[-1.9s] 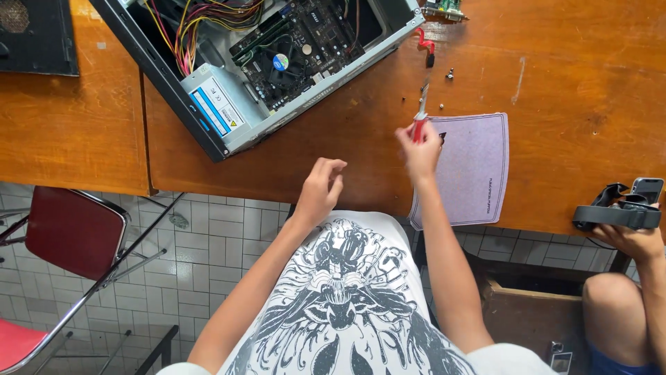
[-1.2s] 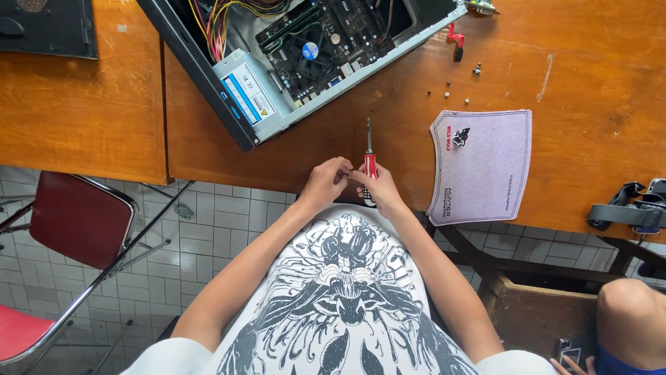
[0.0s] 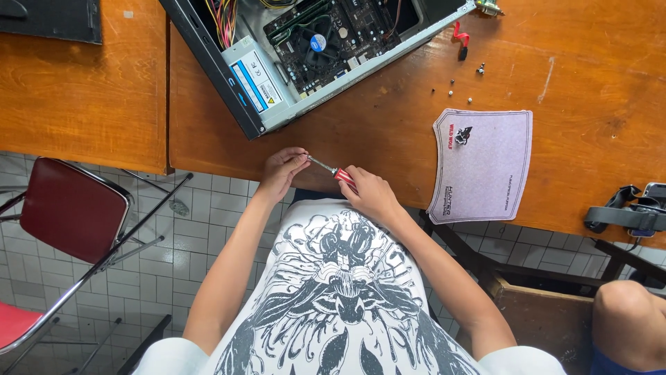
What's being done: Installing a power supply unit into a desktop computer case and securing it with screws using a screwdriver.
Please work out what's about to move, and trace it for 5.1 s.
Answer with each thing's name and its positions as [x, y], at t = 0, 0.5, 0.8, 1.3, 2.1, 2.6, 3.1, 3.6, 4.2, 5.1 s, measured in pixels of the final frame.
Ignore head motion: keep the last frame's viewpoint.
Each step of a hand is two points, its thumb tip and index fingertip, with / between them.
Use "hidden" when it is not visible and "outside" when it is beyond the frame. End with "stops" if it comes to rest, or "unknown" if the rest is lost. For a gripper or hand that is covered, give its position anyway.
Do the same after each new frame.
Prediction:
red-handled screwdriver: [339, 174] [311, 167] [300, 166] stops
small silver screw: [308, 157] [286, 146] [279, 139] hidden hidden hidden hidden hidden hidden hidden
left hand: [304, 156]/[303, 150] [282, 142]/[271, 136] [277, 134]/[262, 133] [276, 136]/[261, 133] [277, 138]/[268, 135] [302, 165]/[302, 151] [301, 166]/[300, 152] [300, 162]/[298, 155] [303, 164]/[304, 154] [303, 168]/[305, 154]
right hand: [342, 183]/[345, 178] [318, 184]/[319, 172] [305, 182]/[307, 169] [303, 183]/[305, 171] [300, 176]/[299, 170] [301, 169]/[299, 171] [303, 170]/[299, 174] [299, 183]/[305, 173] stops

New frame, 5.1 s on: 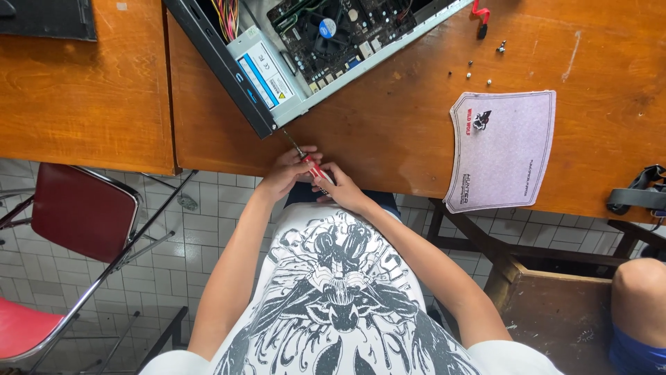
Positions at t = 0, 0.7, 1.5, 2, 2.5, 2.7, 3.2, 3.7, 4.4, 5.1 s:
left hand: [317, 164]/[316, 149] [315, 158]/[312, 149] [315, 158]/[312, 151] [311, 162]/[311, 150] [317, 158]/[313, 149] [314, 158]/[310, 150] [314, 153]/[307, 150] [308, 162]/[299, 158] [271, 66]/[247, 43] [296, 125]/[271, 46]
right hand: [315, 178]/[316, 171] [307, 185]/[320, 165] [314, 172]/[311, 171] [307, 180]/[314, 171] [312, 173]/[310, 173] [314, 170]/[314, 166] [306, 173]/[314, 163] [309, 173]/[316, 167] [313, 169]/[307, 169] [315, 166]/[302, 172]

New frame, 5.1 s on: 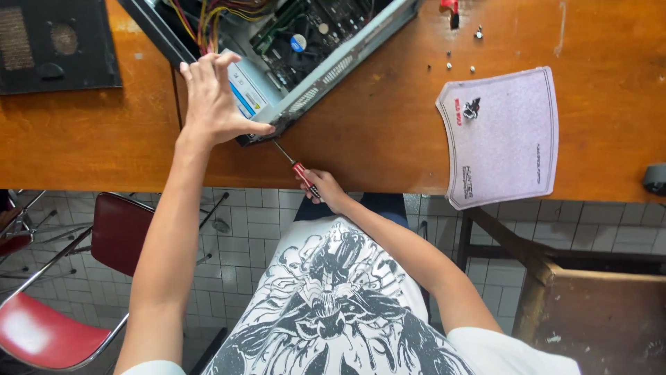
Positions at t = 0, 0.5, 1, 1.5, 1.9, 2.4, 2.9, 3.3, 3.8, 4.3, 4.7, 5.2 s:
red-handled screwdriver: [299, 169] [296, 170] [314, 172] [371, 149] [464, 85] [471, 29] [396, 119] [346, 162] [332, 164] [347, 159] [350, 155] [331, 151]
small silver screw: hidden hidden hidden hidden hidden hidden hidden hidden [303, 151] [314, 147] [325, 141] [313, 133]
left hand: [271, 129]/[235, 60] [273, 130]/[245, 67] [267, 112]/[246, 62] [261, 104]/[241, 52] [258, 102]/[233, 50] [249, 136]/[253, 126] [365, 144]/[368, 130] [314, 151]/[314, 145] [300, 152]/[301, 143] [313, 146]/[315, 139] [319, 136]/[310, 135] [307, 125]/[296, 135]
right hand: [305, 170]/[296, 178] [301, 170]/[292, 180] [313, 181]/[315, 177] [366, 159]/[369, 157] [442, 96]/[449, 93] [457, 51]/[459, 48] [374, 136]/[381, 129] [342, 169]/[348, 170] [331, 172]/[338, 165] [348, 168]/[352, 156] [352, 164]/[355, 150] [340, 167]/[335, 143]

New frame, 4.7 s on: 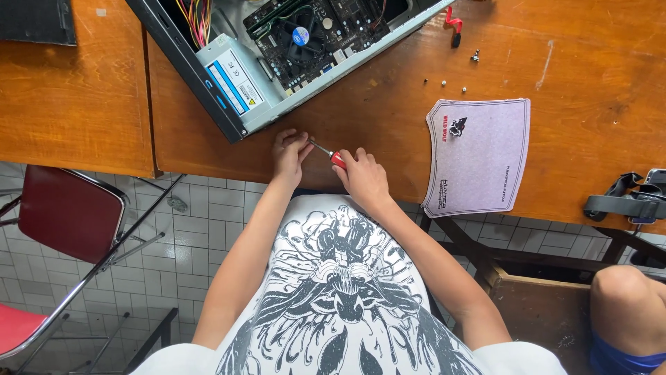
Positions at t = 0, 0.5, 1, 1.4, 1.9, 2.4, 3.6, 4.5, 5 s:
red-handled screwdriver: [336, 158] [316, 150] [311, 149] stops
small silver screw: [310, 140] [296, 127] [294, 122] hidden hidden hidden hidden hidden hidden
left hand: [305, 134]/[295, 130] [292, 118]/[278, 127] [293, 116]/[276, 125] [292, 116]/[276, 125] [316, 145]/[311, 130] [319, 142]/[316, 134] [322, 137]/[316, 134] [321, 139]/[314, 128] [318, 142]/[310, 129]
right hand: [338, 168]/[341, 154] [324, 168]/[321, 144] [316, 168]/[317, 142] [312, 169]/[315, 144] [302, 165]/[318, 148] [311, 163]/[324, 149] [318, 159]/[331, 149] [316, 156]/[323, 151] [315, 157]/[319, 156]

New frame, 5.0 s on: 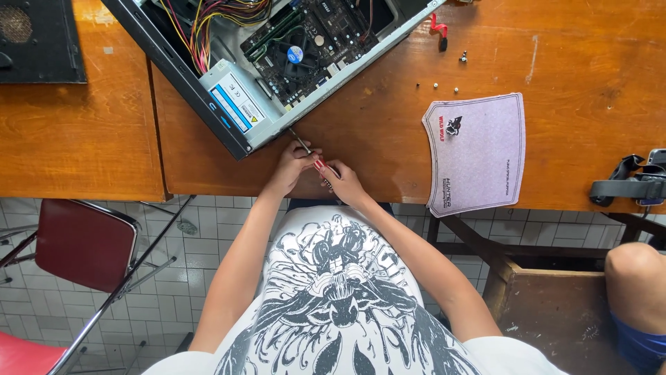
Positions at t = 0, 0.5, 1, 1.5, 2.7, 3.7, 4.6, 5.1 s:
right hand: [319, 168]/[322, 167] [314, 166]/[318, 168] [312, 176]/[324, 162] [321, 190]/[325, 164] [322, 191]/[326, 167] [320, 187]/[322, 168] [324, 179]/[329, 160] [323, 184]/[329, 162]

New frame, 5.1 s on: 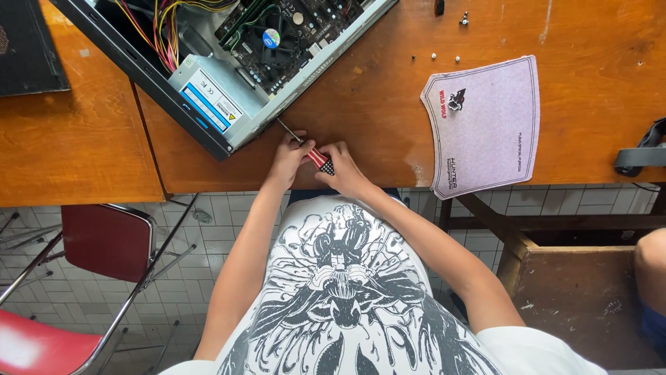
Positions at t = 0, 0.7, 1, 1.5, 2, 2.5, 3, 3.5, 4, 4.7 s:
red-handled screwdriver: [308, 149] [308, 147] [312, 147] [310, 146] [308, 146] [309, 149] [310, 146] [338, 143] [367, 134] [359, 137]
left hand: [316, 141]/[306, 132] [318, 140]/[308, 133] [321, 141]/[312, 131] [322, 140]/[312, 135] [317, 143]/[310, 128] [317, 142]/[307, 133] [319, 136]/[307, 131] [286, 118]/[288, 117] [278, 120]/[280, 119] [281, 117]/[281, 118]
right hand: [317, 175]/[322, 151] [311, 165]/[318, 147] [318, 160]/[322, 148] [319, 163]/[318, 150] [317, 155]/[320, 151] [316, 155]/[314, 157] [318, 147]/[316, 153] [345, 159]/[347, 146] [372, 155]/[374, 141] [368, 155]/[369, 142]

